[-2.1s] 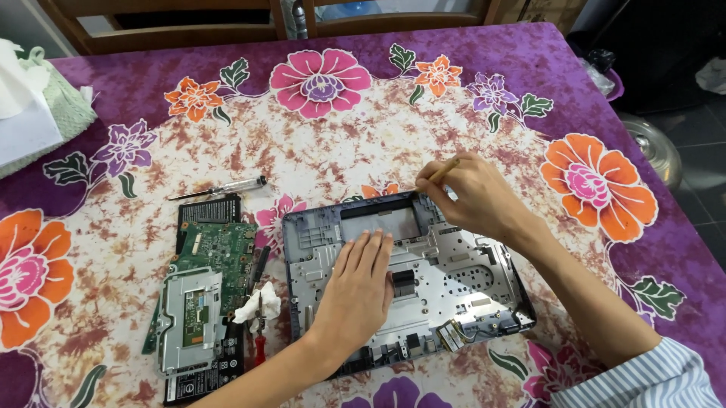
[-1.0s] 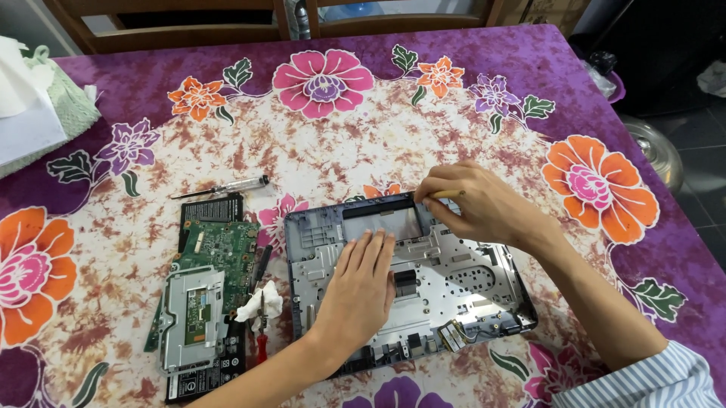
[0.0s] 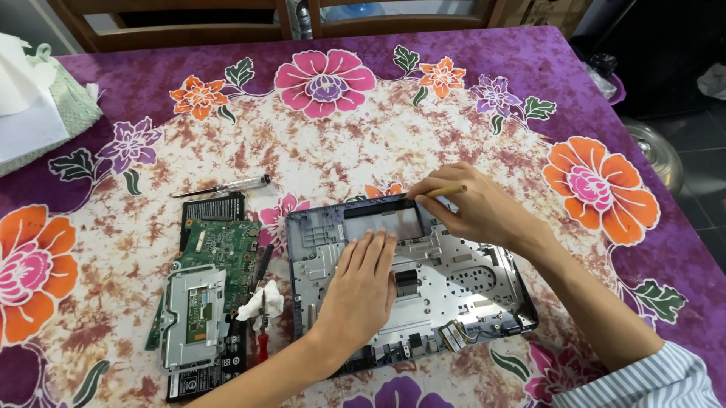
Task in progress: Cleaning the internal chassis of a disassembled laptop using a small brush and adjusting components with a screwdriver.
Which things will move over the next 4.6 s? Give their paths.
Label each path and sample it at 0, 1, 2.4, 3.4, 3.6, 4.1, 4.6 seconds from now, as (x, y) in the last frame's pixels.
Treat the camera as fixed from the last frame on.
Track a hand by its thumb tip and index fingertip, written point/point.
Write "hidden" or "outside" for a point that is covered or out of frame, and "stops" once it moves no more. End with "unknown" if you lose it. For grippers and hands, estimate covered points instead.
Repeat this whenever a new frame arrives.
small wooden-handled brush: (436, 193) (429, 196) (425, 209) (447, 184) (444, 175) stops
right hand: (416, 202)/(410, 201) (410, 204)/(402, 202) (404, 215)/(392, 209) (429, 188)/(432, 203) (427, 178)/(420, 181) (428, 177)/(426, 191) (426, 175)/(421, 181)

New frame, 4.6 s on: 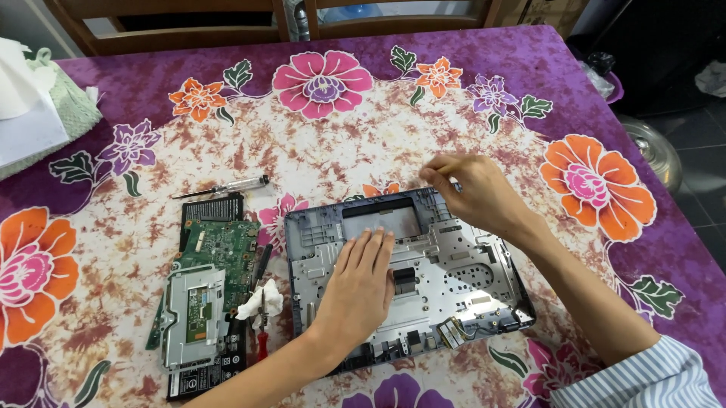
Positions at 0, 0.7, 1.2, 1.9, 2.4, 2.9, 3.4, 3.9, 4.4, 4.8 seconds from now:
small wooden-handled brush: (440, 171) (445, 172) (445, 168) (445, 166) (447, 165) (445, 167) (477, 166) (474, 165) (481, 159) (483, 160)
left hand: (390, 275)/(391, 235) (391, 275)/(392, 235) (390, 275)/(392, 235) (390, 273)/(390, 235) (390, 276)/(391, 235) (390, 274)/(391, 236) (386, 282)/(412, 248) stops
right hand: (423, 173)/(418, 180) (426, 179)/(428, 195) (427, 177)/(437, 195) (430, 172)/(444, 193) (430, 171)/(433, 184) (425, 173)/(434, 186) (460, 167)/(452, 188) (456, 165)/(446, 183) (468, 159)/(452, 173) (472, 156)/(453, 173)

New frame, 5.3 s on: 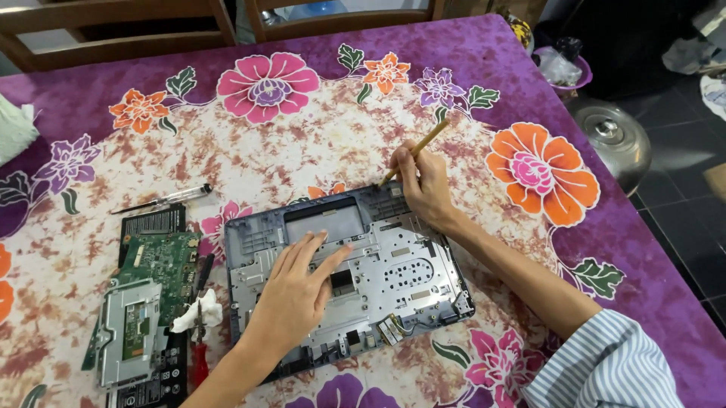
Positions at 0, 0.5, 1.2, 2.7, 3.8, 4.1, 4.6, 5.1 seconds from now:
small wooden-handled brush: (414, 152) (414, 150) (414, 142) (405, 141) (405, 142) (405, 142) (410, 137) (414, 137)
left hand: (322, 281)/(349, 246) (323, 280)/(349, 245) (357, 303)/(363, 279) stops
right hand: (401, 151)/(391, 166) (401, 153)/(391, 171) (401, 144)/(392, 161) (391, 150)/(387, 161) (391, 150)/(391, 163) (392, 150)/(396, 167) (397, 147)/(407, 171) (400, 142)/(399, 148)

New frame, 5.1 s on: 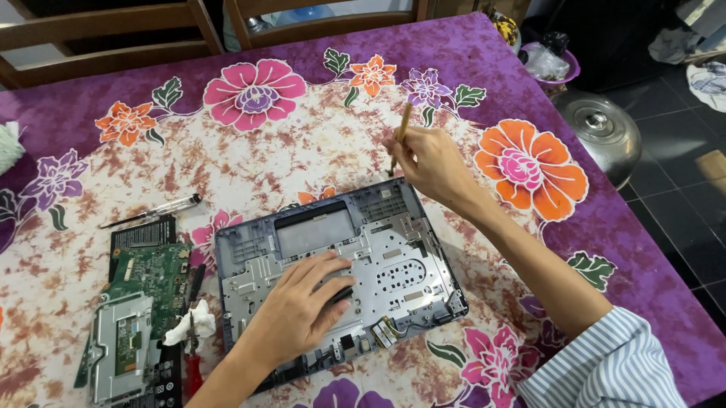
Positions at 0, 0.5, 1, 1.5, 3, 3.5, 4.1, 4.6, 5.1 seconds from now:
small wooden-handled brush: (400, 138) (403, 135) (402, 136) (402, 138) (400, 145) (405, 143) (439, 172) stops
right hand: (387, 144)/(386, 150) (390, 139)/(399, 161) (392, 142)/(399, 158) (390, 146)/(402, 166) (388, 155)/(402, 176) (394, 150)/(403, 172) (418, 176)/(410, 188) stops

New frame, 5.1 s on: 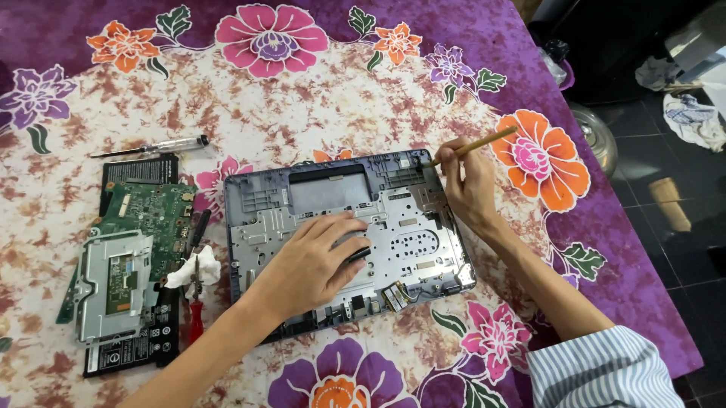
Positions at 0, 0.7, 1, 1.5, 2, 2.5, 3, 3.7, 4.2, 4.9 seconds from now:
small wooden-handled brush: (467, 148) (462, 154) (458, 157) (461, 153) (458, 151) (440, 171) (446, 162) (440, 165) (432, 171) (433, 171)
right hand: (445, 150)/(437, 159) (438, 153)/(427, 163) (434, 156)/(421, 165) (436, 154)/(424, 161) (433, 155)/(419, 163) (413, 171)/(402, 174) (423, 164)/(411, 169) (414, 167)/(400, 166) (410, 172)/(399, 173) (408, 178)/(396, 182)

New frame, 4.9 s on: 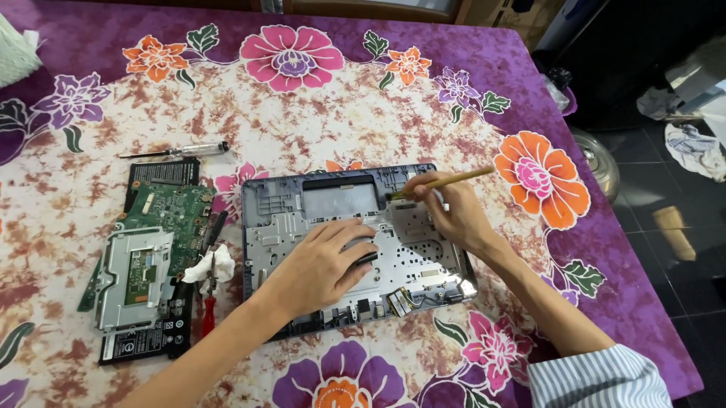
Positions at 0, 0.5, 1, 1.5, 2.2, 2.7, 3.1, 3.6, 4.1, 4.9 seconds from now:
small wooden-handled brush: (439, 182) (434, 185) (439, 181) (436, 181) (441, 177) (445, 175) (439, 180) (448, 169) (450, 168) (452, 160)
right hand: (415, 187)/(404, 191) (412, 190)/(402, 191) (416, 185)/(406, 189) (417, 184)/(410, 187) (421, 185)/(413, 189) (424, 183)/(419, 187) (418, 187)/(410, 188) (431, 177)/(425, 183) (431, 177)/(428, 179) (436, 175)/(437, 178)

